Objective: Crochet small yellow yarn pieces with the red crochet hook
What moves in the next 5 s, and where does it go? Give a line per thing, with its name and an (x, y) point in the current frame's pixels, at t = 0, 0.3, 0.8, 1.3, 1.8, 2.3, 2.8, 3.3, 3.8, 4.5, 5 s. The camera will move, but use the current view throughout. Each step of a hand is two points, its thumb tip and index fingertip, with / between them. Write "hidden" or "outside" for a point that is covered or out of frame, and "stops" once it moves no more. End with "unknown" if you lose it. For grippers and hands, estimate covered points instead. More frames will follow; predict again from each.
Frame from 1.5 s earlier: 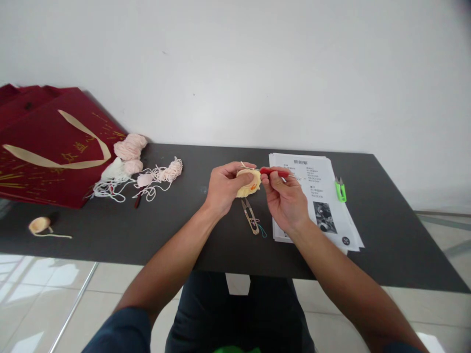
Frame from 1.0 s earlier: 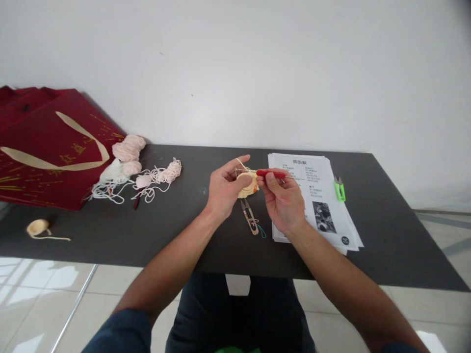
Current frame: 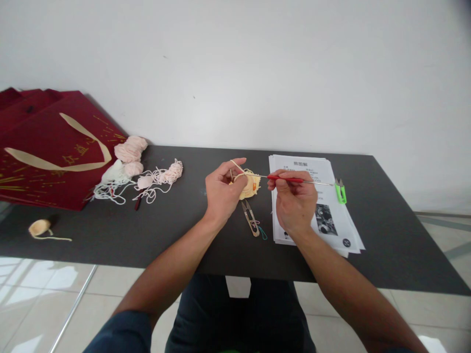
red crochet hook: (287, 179) (284, 182) (278, 189) (269, 189) (288, 178) (291, 179) (290, 182) (284, 174) (278, 174) (270, 190) (279, 176)
left hand: (248, 177)/(245, 160) (246, 174)/(244, 160) (244, 171)/(238, 160) (248, 170)/(242, 154) (255, 179)/(249, 159) (248, 180)/(250, 162) (247, 182)/(250, 166) (254, 180)/(253, 170) (252, 176)/(252, 165) (253, 171)/(246, 158) (254, 176)/(250, 160)
right hand: (275, 178)/(282, 177) (274, 179)/(280, 178) (268, 186)/(271, 184) (261, 192)/(263, 186) (278, 178)/(282, 178) (279, 179)/(286, 179) (277, 182)/(285, 181) (279, 173)/(282, 173) (274, 172)/(275, 172) (260, 193)/(262, 187) (273, 176)/(276, 174)

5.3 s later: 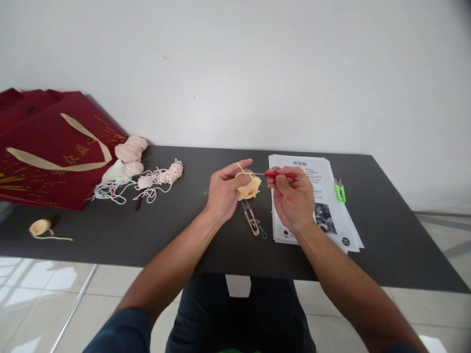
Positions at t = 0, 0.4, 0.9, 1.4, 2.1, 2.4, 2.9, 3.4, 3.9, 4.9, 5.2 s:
red crochet hook: (282, 175) (287, 174) (287, 177) (279, 174) (272, 175) (280, 172) (282, 170) (279, 171) (278, 172) (290, 175) (286, 180)
left hand: (254, 176)/(250, 161) (250, 175)/(248, 160) (244, 182)/(251, 170) (253, 178)/(253, 170) (257, 177)/(254, 164) (264, 175)/(261, 161) (264, 172)/(259, 157) (256, 174)/(249, 155) (252, 173)/(247, 155) (252, 173)/(245, 156) (247, 172)/(242, 159)
right hand: (276, 175)/(281, 173) (280, 174)/(286, 173) (280, 177)/(287, 176) (278, 171)/(278, 172) (271, 172)/(271, 173) (281, 169)/(279, 170) (282, 167)/(280, 167) (279, 169)/(277, 169) (277, 170)/(277, 171) (286, 172)/(289, 173) (278, 181)/(283, 178)

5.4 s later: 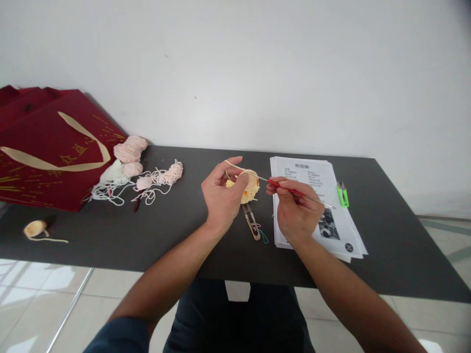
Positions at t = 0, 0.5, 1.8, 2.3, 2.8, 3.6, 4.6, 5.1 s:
red crochet hook: (286, 189) (274, 194) (295, 181) (288, 174) (282, 176) (283, 178) (292, 181) (281, 176)
left hand: (248, 173)/(241, 161) (250, 170)/(238, 156) (250, 182)/(253, 161) (258, 180)/(257, 171) (257, 177)/(253, 159) (257, 178)/(252, 158) (245, 186)/(255, 173) (261, 182)/(260, 174)
right hand: (276, 187)/(282, 184) (265, 194)/(266, 190) (287, 181)/(293, 179) (285, 174)/(286, 174) (279, 173)/(280, 174) (279, 180)/(283, 176) (286, 181)/(292, 180) (280, 176)/(282, 175)

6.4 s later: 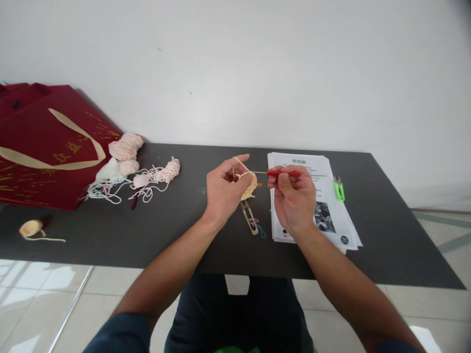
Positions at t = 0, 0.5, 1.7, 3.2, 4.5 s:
red crochet hook: (284, 174) (289, 174) (274, 184) (278, 170) (268, 190)
left hand: (253, 175)/(249, 157) (251, 175)/(247, 157) (247, 167)/(243, 149) (253, 175)/(252, 165) (251, 167)/(245, 152)
right hand: (281, 171)/(285, 172) (285, 171)/(290, 172) (265, 184)/(268, 176) (276, 169)/(277, 169) (256, 192)/(258, 183)

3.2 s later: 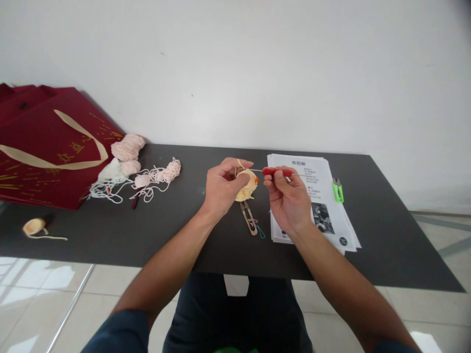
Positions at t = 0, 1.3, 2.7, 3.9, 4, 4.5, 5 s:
red crochet hook: (277, 172) (267, 191) (290, 173) (279, 176) (281, 177) (284, 181) (271, 190)
left hand: (252, 177)/(252, 166) (251, 168)/(245, 154) (246, 179)/(252, 165) (251, 177)/(250, 161) (250, 177)/(249, 161) (247, 173)/(244, 161) (249, 168)/(241, 157)
right hand: (275, 170)/(277, 171) (256, 192)/(257, 184) (285, 174)/(291, 172) (274, 173)/(280, 174) (275, 175)/(281, 176) (276, 177)/(282, 177) (260, 191)/(262, 186)

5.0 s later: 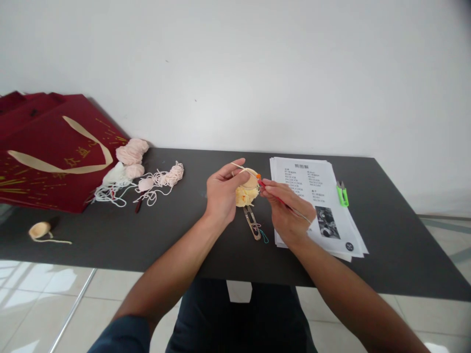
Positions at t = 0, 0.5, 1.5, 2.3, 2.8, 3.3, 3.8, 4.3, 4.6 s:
red crochet hook: (274, 194) (288, 181) (290, 176) (278, 178) (275, 194) (280, 178) (291, 179) (291, 182) (290, 184)
left hand: (252, 172)/(244, 160) (258, 180)/(255, 164) (256, 183)/(259, 174) (260, 182)/(258, 168) (257, 174)/(251, 161) (256, 179)/(254, 164) (252, 181)/(253, 165) (246, 185)/(255, 172) (244, 186)/(255, 175)
right hand: (264, 195)/(266, 189) (279, 180)/(282, 178) (286, 175)/(290, 175) (276, 174)/(276, 176) (266, 193)/(269, 188) (277, 178)/(280, 175) (284, 178)/(290, 178) (284, 181)/(289, 181) (282, 182)/(289, 182)

